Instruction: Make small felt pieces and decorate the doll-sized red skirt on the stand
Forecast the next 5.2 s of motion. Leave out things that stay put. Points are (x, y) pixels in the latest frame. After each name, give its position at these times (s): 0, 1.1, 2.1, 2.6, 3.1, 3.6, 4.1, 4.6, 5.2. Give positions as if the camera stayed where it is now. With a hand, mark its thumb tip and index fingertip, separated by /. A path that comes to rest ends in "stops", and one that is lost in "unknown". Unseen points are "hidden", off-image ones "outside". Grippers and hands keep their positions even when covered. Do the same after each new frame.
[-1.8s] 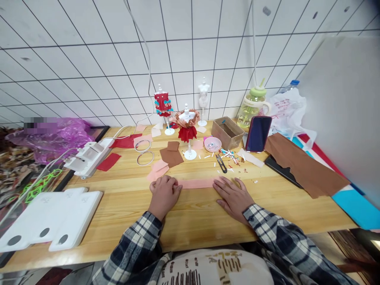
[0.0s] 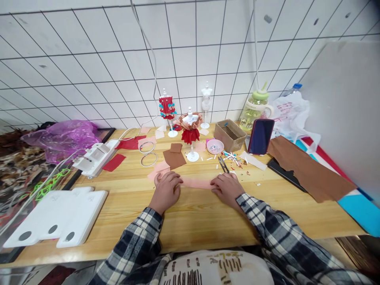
black thread snips: (223, 165) (223, 166) (193, 181) stops
thin white tape roll: (149, 160) (149, 160) (149, 160) (149, 160) (147, 172) (187, 186) (185, 185) (185, 185) (188, 197)
left hand: (177, 186)/(183, 183) (180, 204)/(185, 192) (182, 205)/(185, 193) (143, 171)/(144, 166) (147, 180)/(147, 179) (187, 202)/(192, 198) (185, 199)/(193, 193) (187, 198)/(190, 195) (186, 207)/(190, 203)
right hand: (213, 189)/(212, 185) (229, 172)/(228, 171) (201, 183)/(199, 179) (209, 197)/(202, 195) (204, 195)/(199, 188) (191, 197)/(192, 183) (193, 194)/(195, 193) (192, 196)/(191, 191) (199, 188)/(194, 190)

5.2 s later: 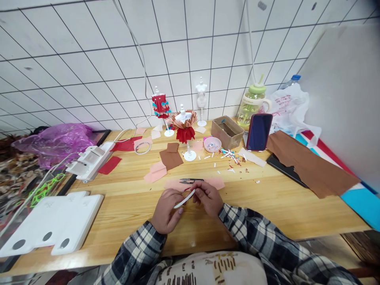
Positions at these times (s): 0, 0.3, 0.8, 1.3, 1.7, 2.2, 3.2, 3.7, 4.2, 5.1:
thin white tape roll: (185, 199) (186, 194) (178, 193) (183, 193) (188, 194) (184, 194) (191, 203) (192, 198) (182, 192) (181, 191)
left hand: (182, 209)/(187, 204) (178, 210)/(186, 200) (182, 208)/(186, 203) (188, 207)/(190, 206) (186, 207)/(191, 206) (186, 208)/(194, 206) (186, 213)/(190, 215) (184, 209)/(191, 212) (184, 207)/(187, 210) (188, 203)/(188, 207)
right hand: (195, 189)/(191, 191) (198, 182)/(195, 184) (192, 200)/(187, 189) (190, 201)/(189, 203) (216, 176)/(221, 188) (234, 165)/(232, 159) (196, 203)/(192, 201) (203, 189)/(199, 194) (197, 186)/(196, 178) (191, 198)/(194, 190)

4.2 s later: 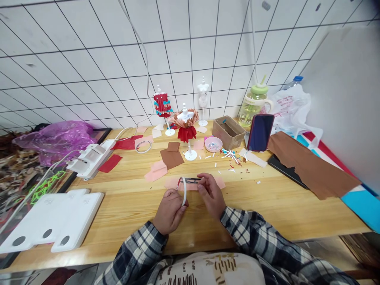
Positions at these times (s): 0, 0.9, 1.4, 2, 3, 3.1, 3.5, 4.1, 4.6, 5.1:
thin white tape roll: (182, 191) (182, 190) (177, 189) (148, 180) stops
short white tape strip: hidden hidden hidden (187, 181) (178, 196) (178, 195) (179, 195) (176, 196) stops
left hand: (184, 206)/(188, 209) (189, 202)/(188, 206) (177, 199)/(181, 199) (154, 182)/(151, 175) (171, 197)/(174, 195) (171, 198)/(175, 196) (171, 199)/(175, 193) (170, 200)/(175, 193) stops
right hand: (198, 186)/(197, 177) (191, 197)/(194, 189) (198, 188)/(198, 190) (192, 183)/(193, 183) (184, 190)/(186, 195) (183, 190)/(185, 193) (183, 191)/(184, 193) (181, 194)/(183, 197) (181, 193)/(183, 195) (183, 192)/(186, 195)

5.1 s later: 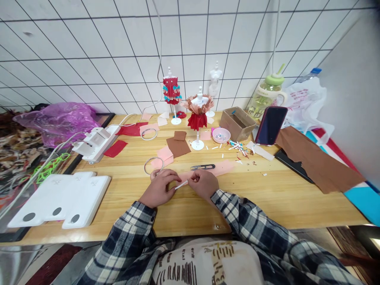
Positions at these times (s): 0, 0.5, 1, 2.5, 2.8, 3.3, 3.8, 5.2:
left hand: (174, 188)/(181, 182) (176, 187)/(181, 182) (175, 188)/(181, 182) (175, 186)/(181, 182) (173, 187)/(181, 181) (173, 188)/(181, 182) (181, 183)/(182, 181) (180, 182)/(182, 181)

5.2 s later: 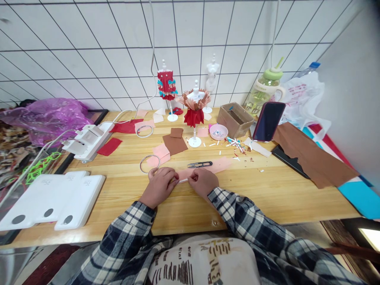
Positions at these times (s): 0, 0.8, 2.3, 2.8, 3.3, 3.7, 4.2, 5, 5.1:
thin white tape roll: (150, 164) (150, 164) hidden (173, 164) (184, 172) stops
right hand: (191, 178)/(192, 181) (196, 177)/(194, 172) (199, 185)/(194, 175) (191, 182)/(182, 169) (197, 179)/(187, 170) (194, 181)/(190, 172) (192, 181)/(191, 176) (192, 180)/(192, 179) (193, 179)/(194, 179)

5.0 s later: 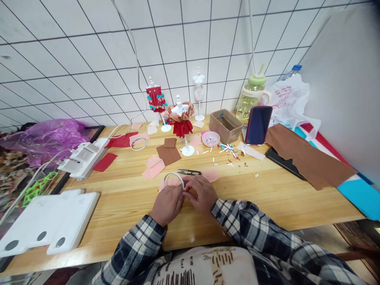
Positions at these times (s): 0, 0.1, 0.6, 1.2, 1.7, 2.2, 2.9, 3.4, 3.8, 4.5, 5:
thin white tape roll: (173, 184) (174, 184) (167, 180) (174, 181) (171, 179) (135, 170) (136, 175) stops
short white tape strip: hidden hidden hidden hidden (191, 177) (191, 179) (181, 191) (180, 192) (178, 193) (177, 187) (179, 188)
left hand: (184, 194)/(187, 190) (184, 193)/(186, 190) (175, 191)/(179, 191) (180, 193)/(183, 193) (173, 188)/(175, 188) (141, 176)/(145, 173) (167, 189)/(166, 183) (172, 192)/(173, 194) (174, 193)/(175, 193) (169, 184)/(169, 184) (169, 184)/(168, 182)
right hand: (185, 192)/(185, 190) (186, 191)/(186, 191) (191, 185)/(188, 174) (186, 188)/(187, 187) (193, 179)/(195, 181) (194, 178)/(196, 181) (187, 190)/(189, 191) (192, 185)/(192, 177) (181, 192)/(181, 193) (185, 183)/(183, 185) (187, 183)/(186, 185)

